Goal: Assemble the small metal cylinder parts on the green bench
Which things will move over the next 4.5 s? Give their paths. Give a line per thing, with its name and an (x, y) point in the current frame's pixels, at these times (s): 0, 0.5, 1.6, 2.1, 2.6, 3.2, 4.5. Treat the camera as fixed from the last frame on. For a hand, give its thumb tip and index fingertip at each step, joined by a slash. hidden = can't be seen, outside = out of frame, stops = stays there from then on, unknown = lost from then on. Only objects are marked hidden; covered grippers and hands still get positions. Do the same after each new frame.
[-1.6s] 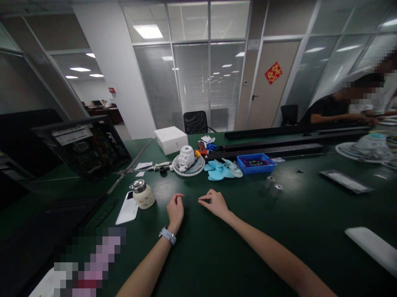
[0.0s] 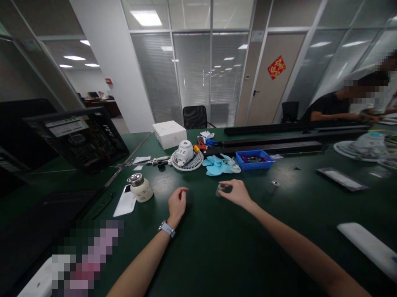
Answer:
small metal cylinder: (221, 190) (205, 197) (210, 193) (210, 193) (237, 186) (268, 178) (268, 178)
left hand: (184, 191)/(188, 190) (205, 199)/(206, 191) (194, 195)/(195, 194) (179, 187)/(182, 189) (180, 188)/(184, 190) stops
right hand: (221, 190)/(221, 183) (206, 201)/(203, 190) (208, 198)/(208, 188) (206, 197)/(209, 187) unknown

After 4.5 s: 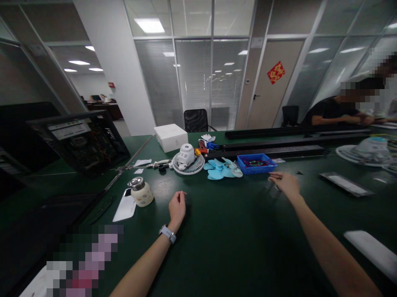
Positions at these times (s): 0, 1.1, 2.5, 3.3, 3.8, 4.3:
small metal cylinder: (275, 191) (217, 201) hidden (248, 191) (276, 194) (276, 194)
left hand: (182, 192)/(186, 195) (199, 200)/(202, 195) (182, 194)/(185, 192) stops
right hand: (271, 178)/(271, 174) (216, 206)/(218, 198) (201, 201)/(201, 195) (241, 192)/(245, 183) (253, 192)/(266, 183) (198, 200)/(198, 198)

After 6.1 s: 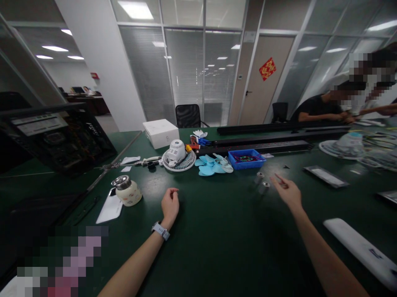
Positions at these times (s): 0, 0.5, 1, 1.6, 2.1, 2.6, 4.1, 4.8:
small metal cylinder: (259, 178) (258, 176) (201, 197) (198, 198) (198, 198) (205, 193) (258, 178) (258, 178)
tiny metal insert: hidden hidden hidden hidden (187, 192) (183, 200) (204, 186) hidden
left hand: (175, 192)/(177, 191) (175, 192)/(178, 191) (188, 193)/(189, 190) (197, 196)/(197, 194) (187, 194)/(187, 192) (176, 195)/(178, 201) (174, 196)/(175, 205) (176, 195)/(175, 206)
right hand: (269, 178)/(274, 176) (255, 176)/(261, 176) (199, 202)/(201, 195) (196, 204)/(196, 196) (196, 205)/(197, 196) (203, 197)/(205, 189) (207, 186)/(206, 184) (260, 173)/(261, 173)

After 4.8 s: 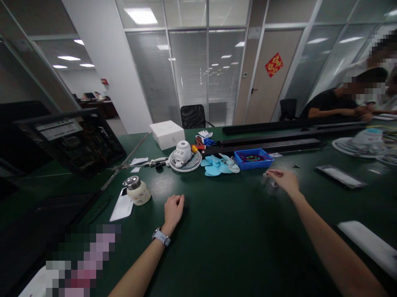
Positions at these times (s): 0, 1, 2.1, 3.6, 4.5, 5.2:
small metal cylinder: (272, 188) (247, 190) (209, 199) (271, 188) stops
left hand: (184, 195)/(183, 206) (184, 195)/(183, 206) (191, 200)/(192, 198) (179, 198)/(185, 197) stops
right hand: (267, 173)/(269, 173) (244, 195)/(245, 187) (207, 207)/(206, 195) (194, 204)/(194, 195) (271, 182)/(273, 182) (257, 173)/(262, 169)

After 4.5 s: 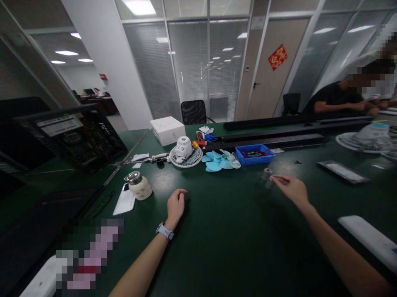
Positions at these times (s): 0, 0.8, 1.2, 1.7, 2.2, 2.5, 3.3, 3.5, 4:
small metal cylinder: (266, 174) (265, 171) (209, 192) (206, 192) (208, 195) (221, 186) (270, 173) stops
left hand: (181, 193)/(186, 192) (181, 193)/(187, 192) (183, 193)/(188, 191) (209, 189)/(208, 188) (195, 198)/(193, 195) (190, 191)/(191, 191) (183, 188)/(187, 191) stops
right hand: (272, 177)/(273, 178) (258, 168)/(263, 164) (208, 193)/(208, 177) (206, 204)/(206, 186) (206, 202)/(206, 190) (219, 189)/(220, 182) (262, 161)/(267, 155) (214, 187)/(212, 179) (205, 192)/(204, 191)

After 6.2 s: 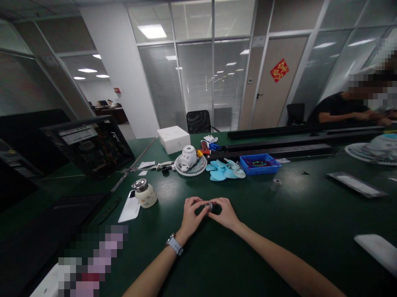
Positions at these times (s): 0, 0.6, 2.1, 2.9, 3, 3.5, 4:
small metal cylinder: (209, 207) (210, 207) (290, 200) stops
tiny metal insert: hidden (195, 203) (193, 208) (291, 192) (291, 191) hidden hidden
left hand: (208, 208)/(209, 203) (193, 205)/(193, 203) (183, 198)/(186, 203) stops
right hand: (208, 214)/(208, 204) (207, 214)/(208, 205) (192, 211)/(193, 204) (291, 192)/(293, 193) (291, 192)/(292, 192) (281, 188)/(291, 182) (270, 182)/(274, 181)

